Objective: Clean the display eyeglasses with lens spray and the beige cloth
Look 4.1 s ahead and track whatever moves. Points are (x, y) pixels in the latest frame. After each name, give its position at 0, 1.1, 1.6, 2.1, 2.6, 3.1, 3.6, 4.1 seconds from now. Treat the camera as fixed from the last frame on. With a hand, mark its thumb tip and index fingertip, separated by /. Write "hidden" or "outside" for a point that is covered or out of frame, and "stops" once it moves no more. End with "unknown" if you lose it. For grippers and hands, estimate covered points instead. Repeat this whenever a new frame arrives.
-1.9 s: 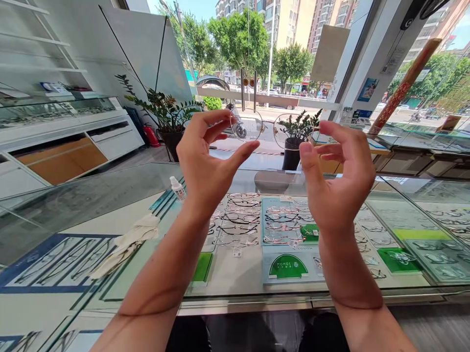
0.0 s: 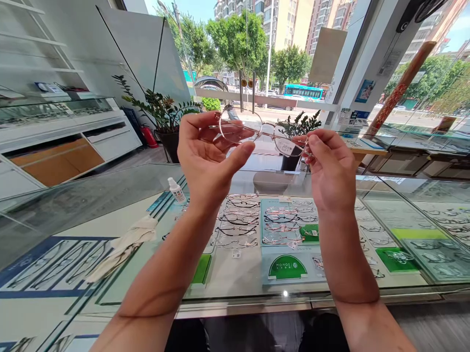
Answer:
thin metal-frame eyeglasses with tag: (266, 133) (266, 131) (264, 132) (270, 132) (280, 139) (294, 137) (293, 132) (273, 171)
left hand: (255, 156)/(221, 118) (258, 154)/(223, 124) (255, 150)/(223, 124) (259, 150)/(229, 125) (266, 146)/(243, 133) (265, 141)/(264, 148) (263, 140)/(270, 156) (240, 195)/(235, 198)
right hand: (311, 137)/(302, 135) (292, 137)/(278, 148) (285, 146)/(286, 152) (289, 147)/(287, 149) (279, 151)/(278, 144) (280, 152)/(278, 143) (286, 153)/(283, 151) (282, 177)/(278, 180)

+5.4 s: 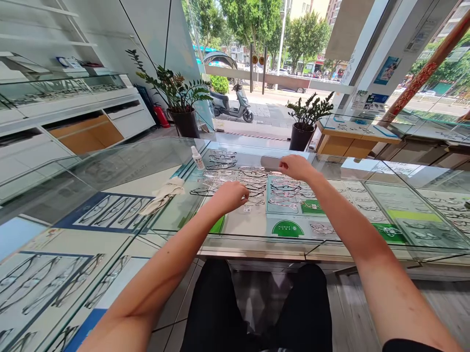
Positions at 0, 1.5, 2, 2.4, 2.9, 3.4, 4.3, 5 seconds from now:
thin wire-rim eyeglasses with tag: (245, 199) (271, 155) (276, 157) (278, 160) (278, 158) (278, 158) (268, 155) (282, 153)
left hand: (244, 199)/(244, 203) (266, 163)/(262, 160) (269, 165)/(265, 165) (274, 170)/(270, 169) (273, 169)/(269, 167) (274, 170)/(270, 168) (267, 163)/(258, 156) (225, 147)/(218, 142)
right hand: (283, 168)/(282, 170) (281, 156)/(280, 162) (290, 155)/(292, 146) (281, 158)/(282, 146) (274, 162)/(285, 151) (276, 161)/(284, 148) (268, 170)/(266, 158) (272, 166)/(271, 160)

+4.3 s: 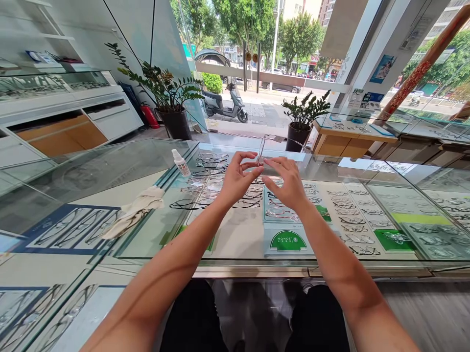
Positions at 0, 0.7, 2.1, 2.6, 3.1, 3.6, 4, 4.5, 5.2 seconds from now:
thin wire-rim eyeglasses with tag: (264, 158) (283, 156) (284, 159) (271, 163) (266, 168) (272, 162) (272, 163) (278, 159) (278, 158)
small white lens spray bottle: (181, 163) hidden (239, 151) (240, 168) (251, 175) (259, 178) (261, 180) (177, 144) (175, 160)
left hand: (264, 169)/(253, 160) (213, 149)/(206, 144) (249, 157)/(242, 143) (239, 149)/(244, 173) (256, 165)/(247, 183) (263, 174)/(250, 190) (268, 179)/(252, 192) (191, 148)/(186, 146) (189, 169)/(175, 161)
right hand: (265, 176)/(263, 161) (269, 172)/(268, 165) (280, 162)/(275, 166) (273, 169)/(269, 175) (266, 176)/(262, 185) (277, 163)/(272, 170) (276, 165)/(270, 171) (284, 161)/(278, 165) (284, 160)/(278, 165)

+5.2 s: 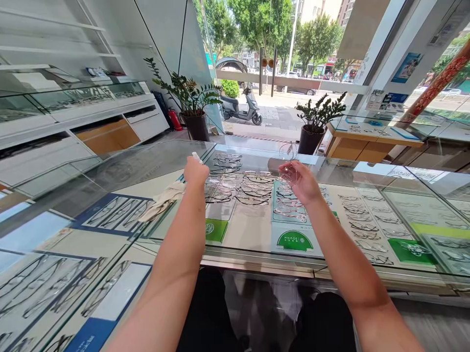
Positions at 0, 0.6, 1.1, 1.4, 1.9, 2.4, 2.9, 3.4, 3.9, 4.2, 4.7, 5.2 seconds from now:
beige cleaning cloth: (162, 202) (166, 197) (173, 191) (151, 185) (227, 184) (248, 193) (270, 196) (286, 187) (280, 191) (282, 192) (279, 190) (276, 183)
left hand: (207, 167)/(196, 159) (177, 191)/(176, 186) (178, 190)/(180, 186) (154, 163)/(165, 166) (219, 150)/(225, 158) (250, 166)/(240, 176) (280, 166)/(271, 179) (290, 174)/(280, 167) (288, 174)/(286, 171) (285, 174)/(289, 177) (287, 175)/(286, 171) (281, 166)/(280, 175)

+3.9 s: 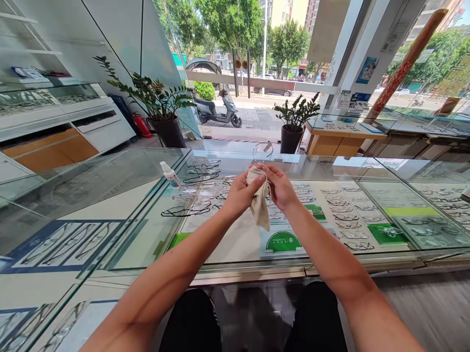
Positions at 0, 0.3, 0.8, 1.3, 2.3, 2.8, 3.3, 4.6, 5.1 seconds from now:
thin wire-rim eyeglasses with tag: (262, 161) (264, 162) (262, 161) (259, 162) (268, 159) (265, 160) (262, 160) (252, 168) (254, 169)
beige cleaning cloth: (258, 195) (261, 196) (259, 194) (256, 187) (259, 186) (260, 186) (257, 191) (245, 183) (247, 181)
left hand: (267, 175)/(266, 172) (264, 176)/(270, 179) (266, 176)/(266, 172) (259, 168)/(260, 177) (263, 174)/(258, 188) (263, 174)/(269, 180) (266, 175)/(266, 174) (259, 176)/(253, 171) (251, 168)/(253, 171)
right hand: (263, 166)/(258, 169) (268, 165)/(264, 169) (263, 168)/(259, 170) (266, 167)/(265, 175) (274, 160)/(271, 166) (268, 165)/(266, 169) (262, 168)/(258, 171) (253, 181)/(252, 188) (258, 178)/(257, 186)

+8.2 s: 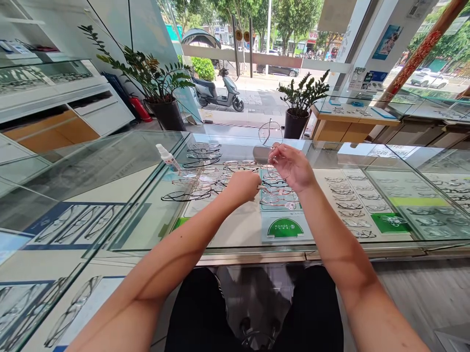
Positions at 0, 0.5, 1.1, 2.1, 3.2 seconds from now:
thin wire-rim eyeglasses with tag: (270, 140) (273, 141) (261, 156) (230, 34) (251, 62)
beige cleaning cloth: (258, 186) (234, 179) (237, 155) (145, 41) (174, 73)
left hand: (254, 189)/(254, 193) (240, 139)/(243, 155) (265, 169)/(254, 135) (229, 72)/outside (213, 87)/(202, 52)
right hand: (279, 146)/(275, 155) (281, 145)/(279, 155) (271, 161)/(271, 171) (273, 85)/(289, 45) (283, 88)/(296, 69)

